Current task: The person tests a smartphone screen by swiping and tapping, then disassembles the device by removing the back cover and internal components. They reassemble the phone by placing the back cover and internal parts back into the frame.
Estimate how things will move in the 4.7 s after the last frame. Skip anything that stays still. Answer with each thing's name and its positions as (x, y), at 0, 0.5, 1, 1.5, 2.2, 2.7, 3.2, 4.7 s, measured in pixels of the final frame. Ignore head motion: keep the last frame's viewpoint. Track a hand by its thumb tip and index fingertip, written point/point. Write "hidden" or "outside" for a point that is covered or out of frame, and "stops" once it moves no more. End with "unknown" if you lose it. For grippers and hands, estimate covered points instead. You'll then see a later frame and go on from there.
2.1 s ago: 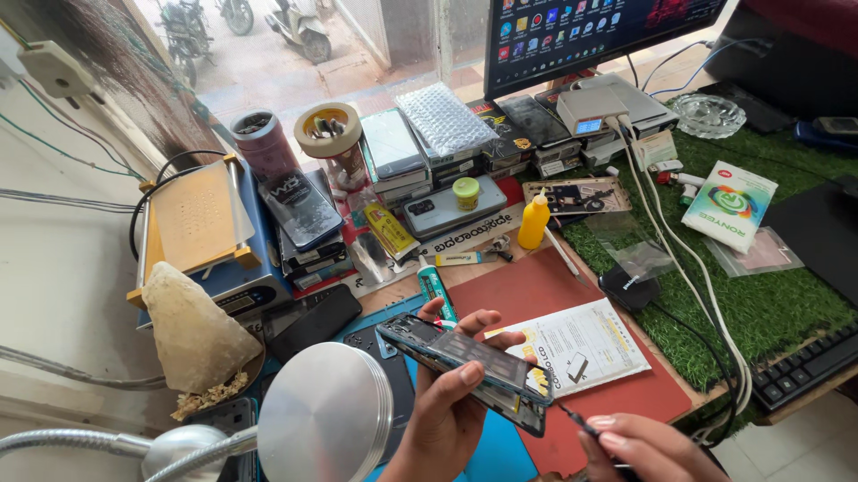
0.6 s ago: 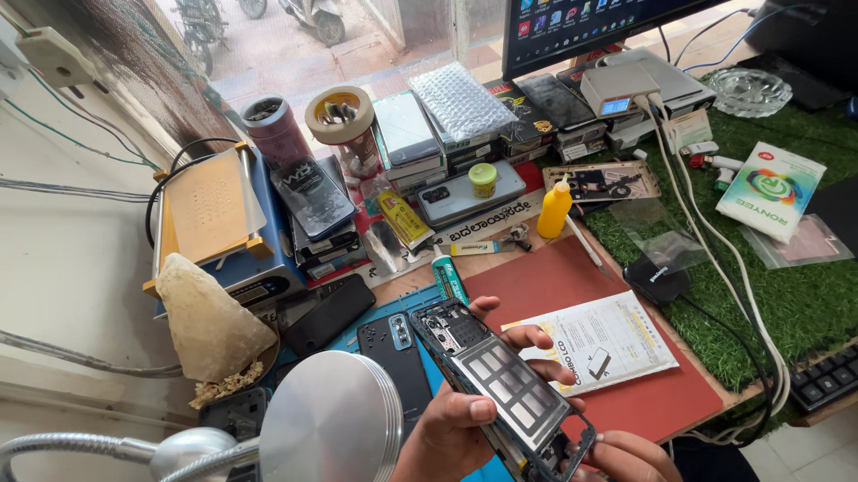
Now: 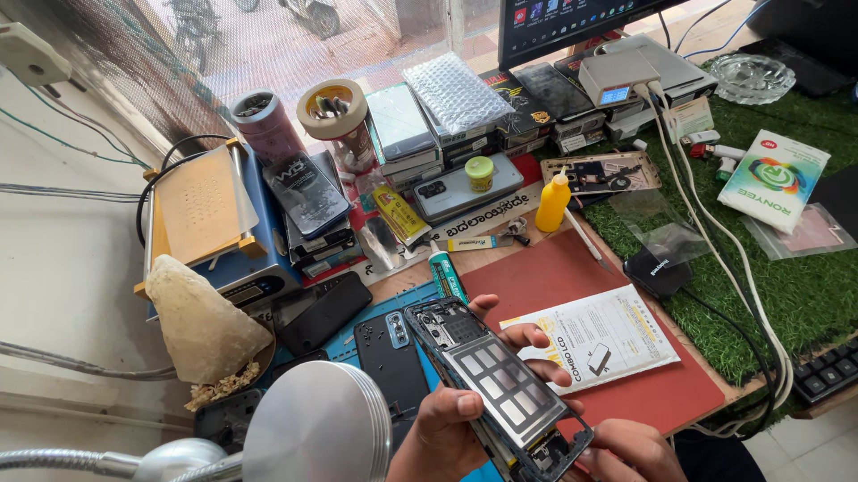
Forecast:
opened black smartphone: (499, 386) (499, 383) (503, 383) (518, 388) (532, 398) (534, 398) (540, 401) (572, 374)
left hand: (477, 396)/(496, 292) (481, 388)/(493, 292) (513, 396)/(493, 297) (528, 406)/(513, 304) (557, 449)/(526, 304) (545, 442)/(527, 306) (554, 445)/(533, 310) (553, 377)/(532, 323)
right hand: (567, 454)/(585, 442) (564, 457)/(569, 449) (559, 460)/(592, 445) (560, 460)/(570, 419) (576, 470)/(567, 411) (580, 468)/(573, 411) (582, 469)/(572, 412) (608, 421)/(600, 387)

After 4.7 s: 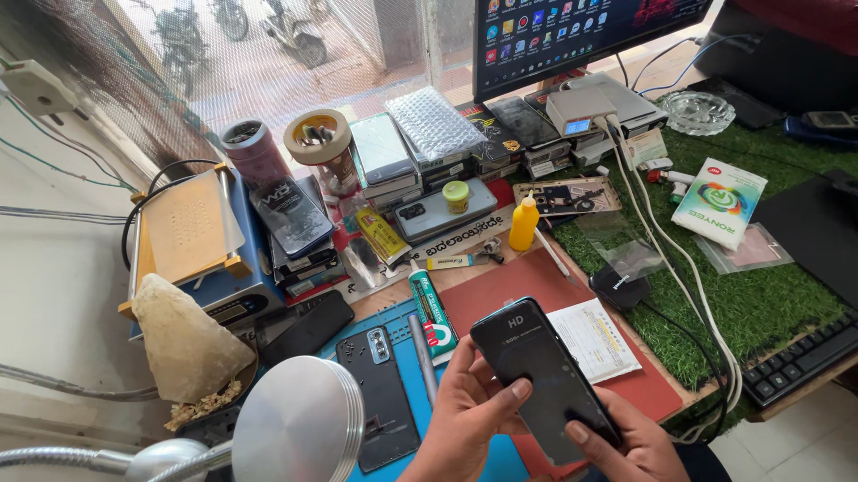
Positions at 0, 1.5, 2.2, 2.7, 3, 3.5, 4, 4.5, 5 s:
opened black smartphone: (544, 380) (503, 387) (500, 387) (513, 402) (522, 412) stops
left hand: (524, 380)/(506, 332) (452, 347)/(525, 339) (434, 349)/(472, 308) (450, 348)/(512, 314) (463, 353)/(541, 360) (503, 372)/(541, 371) (455, 355)/(535, 356) (474, 356)/(536, 355) (467, 353)/(539, 354)
right hand: (580, 425)/(573, 394) (528, 445)/(535, 391) (503, 454)/(507, 409) (546, 436)/(560, 363) (516, 419)/(530, 333) (520, 422)/(533, 334) (520, 428)/(546, 349) (520, 422)/(541, 350) (531, 412)/(542, 351)

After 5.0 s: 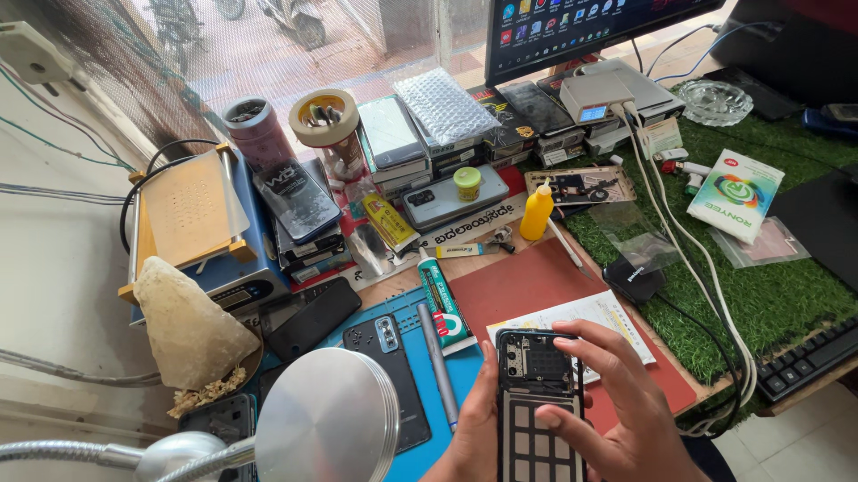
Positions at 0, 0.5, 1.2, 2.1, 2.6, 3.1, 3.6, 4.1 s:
opened black smartphone: (540, 407) (542, 410) (550, 411) (543, 409) (550, 411) (534, 397) (517, 391) (519, 383)
left hand: (480, 344)/(554, 346) (484, 342)/(564, 365) (493, 348)/(572, 381) (486, 344)/(582, 382) (502, 349)/(580, 357) (481, 346)/(546, 350) (446, 343)/(536, 335) (441, 339)/(535, 326)
right hand: (550, 407)/(563, 345) (586, 367)/(557, 340) (563, 388)/(555, 347) (586, 343)/(564, 332) (589, 351)/(575, 338) (567, 441)/(581, 409) (516, 457)/(537, 399) (522, 449)/(550, 386)

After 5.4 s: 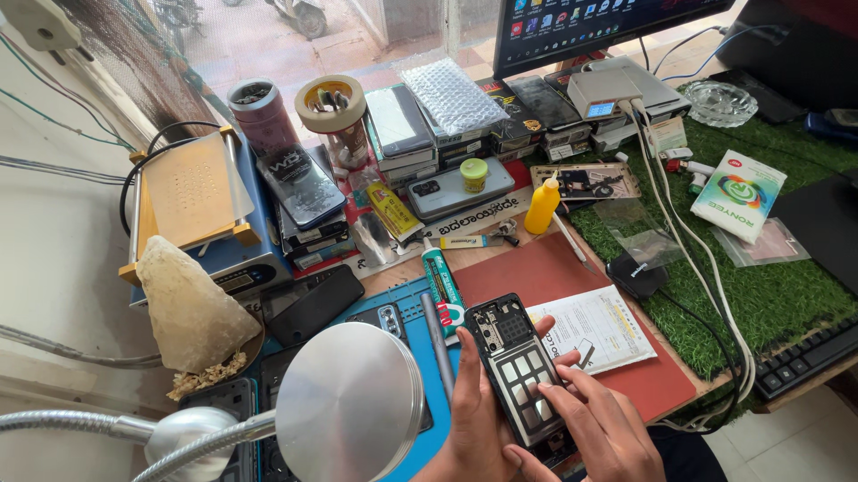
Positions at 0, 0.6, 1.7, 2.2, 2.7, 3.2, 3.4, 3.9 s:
opened black smartphone: (520, 375) (523, 375) (526, 379) (529, 382) (540, 390) stops
left hand: (454, 331)/(546, 324) (457, 331)/(546, 323) (462, 331)/(551, 324) (524, 352)/(551, 328) (534, 362)/(545, 331) (533, 370)/(538, 342) (533, 367)/(544, 336) (535, 370)/(536, 339)
right hand: (520, 447)/(549, 383) (519, 442)/(547, 390) (526, 439)/(560, 387) (519, 450)/(549, 393) (589, 339)/(577, 316) (540, 343)/(535, 287) (538, 342)/(534, 292) (543, 343)/(540, 299)

